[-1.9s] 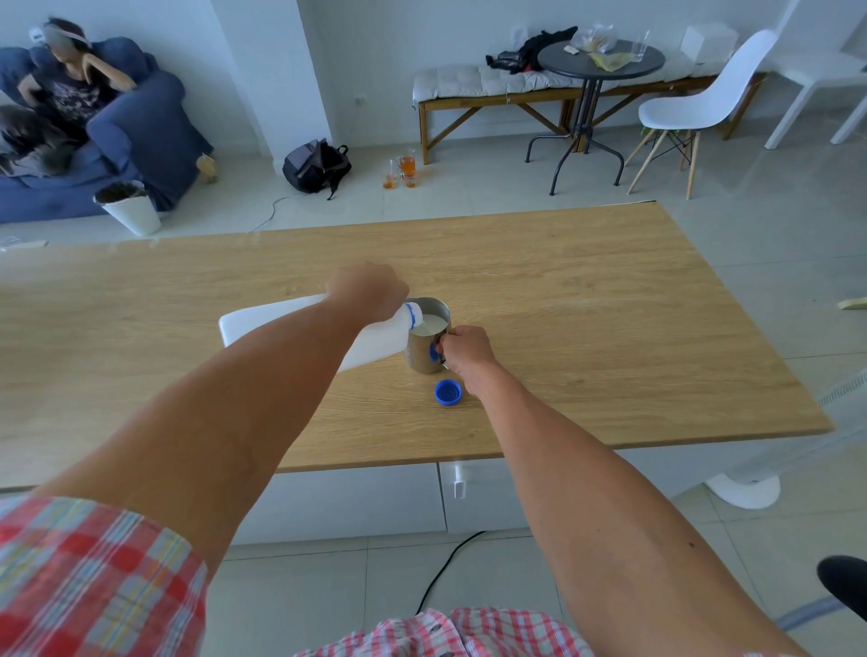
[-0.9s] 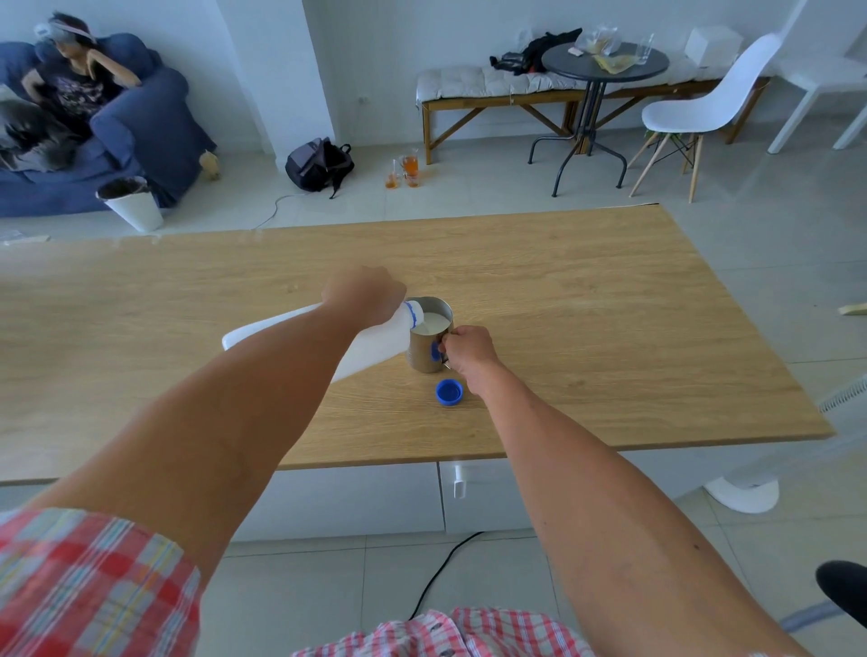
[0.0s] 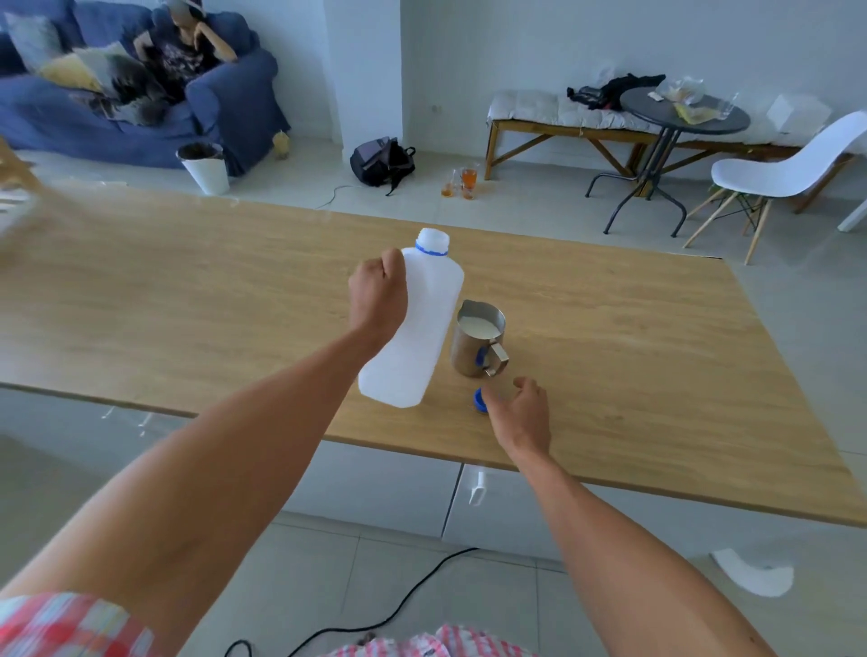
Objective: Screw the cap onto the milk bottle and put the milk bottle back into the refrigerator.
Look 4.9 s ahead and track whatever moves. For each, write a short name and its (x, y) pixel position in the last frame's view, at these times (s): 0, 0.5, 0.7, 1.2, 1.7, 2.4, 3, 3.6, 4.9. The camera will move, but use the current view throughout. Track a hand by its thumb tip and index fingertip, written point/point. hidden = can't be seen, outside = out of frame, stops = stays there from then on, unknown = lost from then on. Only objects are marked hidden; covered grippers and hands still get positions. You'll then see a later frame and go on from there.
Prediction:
white plastic milk bottle: (410, 325) (409, 335) (406, 340) (404, 342) (405, 343) (405, 343) (409, 344) (397, 338) (165, 445)
blue bottle cap: (481, 400) (488, 394) (482, 335) (420, 262) (403, 275) (404, 273) (401, 272) (402, 263) (73, 339)
left hand: (387, 260)/(385, 283) (369, 298)/(373, 332) (364, 303)/(371, 338) (365, 304)/(373, 330) (365, 304)/(373, 332) (359, 301)/(371, 336) (352, 304)/(378, 330) (356, 298)/(359, 322) (0, 435)/(85, 483)
right hand: (488, 387)/(514, 383) (471, 404)/(487, 397) (466, 351)/(481, 332) (419, 285)/(413, 262) (426, 278)/(379, 268) (378, 279)/(430, 275) (380, 266)/(425, 283) (460, 320)/(451, 346) (226, 421)/(209, 452)

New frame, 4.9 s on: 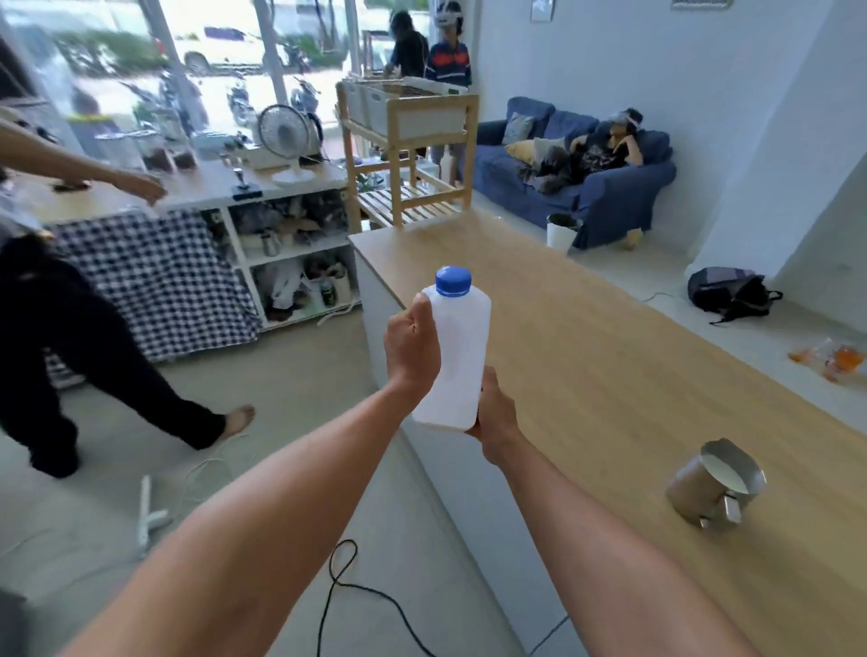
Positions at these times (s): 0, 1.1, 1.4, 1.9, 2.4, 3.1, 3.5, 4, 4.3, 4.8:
white plastic milk bottle: (452, 355) outside outside outside outside outside outside outside outside outside
blue bottle cap: (454, 280) outside outside hidden hidden hidden hidden outside outside outside
left hand: (420, 296)/(421, 341) outside outside unknown
right hand: (481, 371)/(459, 382) outside outside outside outside unknown

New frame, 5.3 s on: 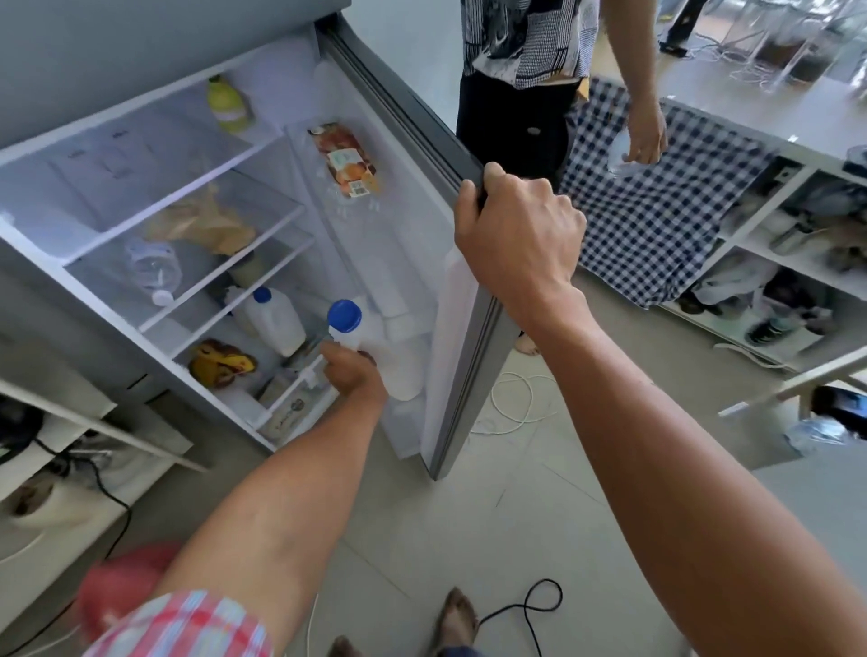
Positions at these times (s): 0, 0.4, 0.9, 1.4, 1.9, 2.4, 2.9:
white plastic milk bottle: (383, 354) (410, 345) (393, 356) hidden hidden hidden hidden
blue bottle cap: (344, 316) (405, 293) (398, 296) hidden hidden hidden hidden
gray lower refrigerator door: (423, 264) (424, 262) (418, 276) (347, 316) (307, 301) (291, 282) (287, 281)
left hand: (332, 343)/(357, 340) (380, 322)/(400, 342) (329, 306)/(339, 303) (186, 267)/(212, 298) outside/(53, 275) (128, 262)/(29, 219) (89, 233)/outside
right hand: (478, 177)/(496, 206) (488, 173)/(506, 209) (460, 177)/(479, 215) (269, 219)/(282, 241) (202, 191)/(196, 167) (179, 218)/(153, 149) (180, 215)/(125, 139)

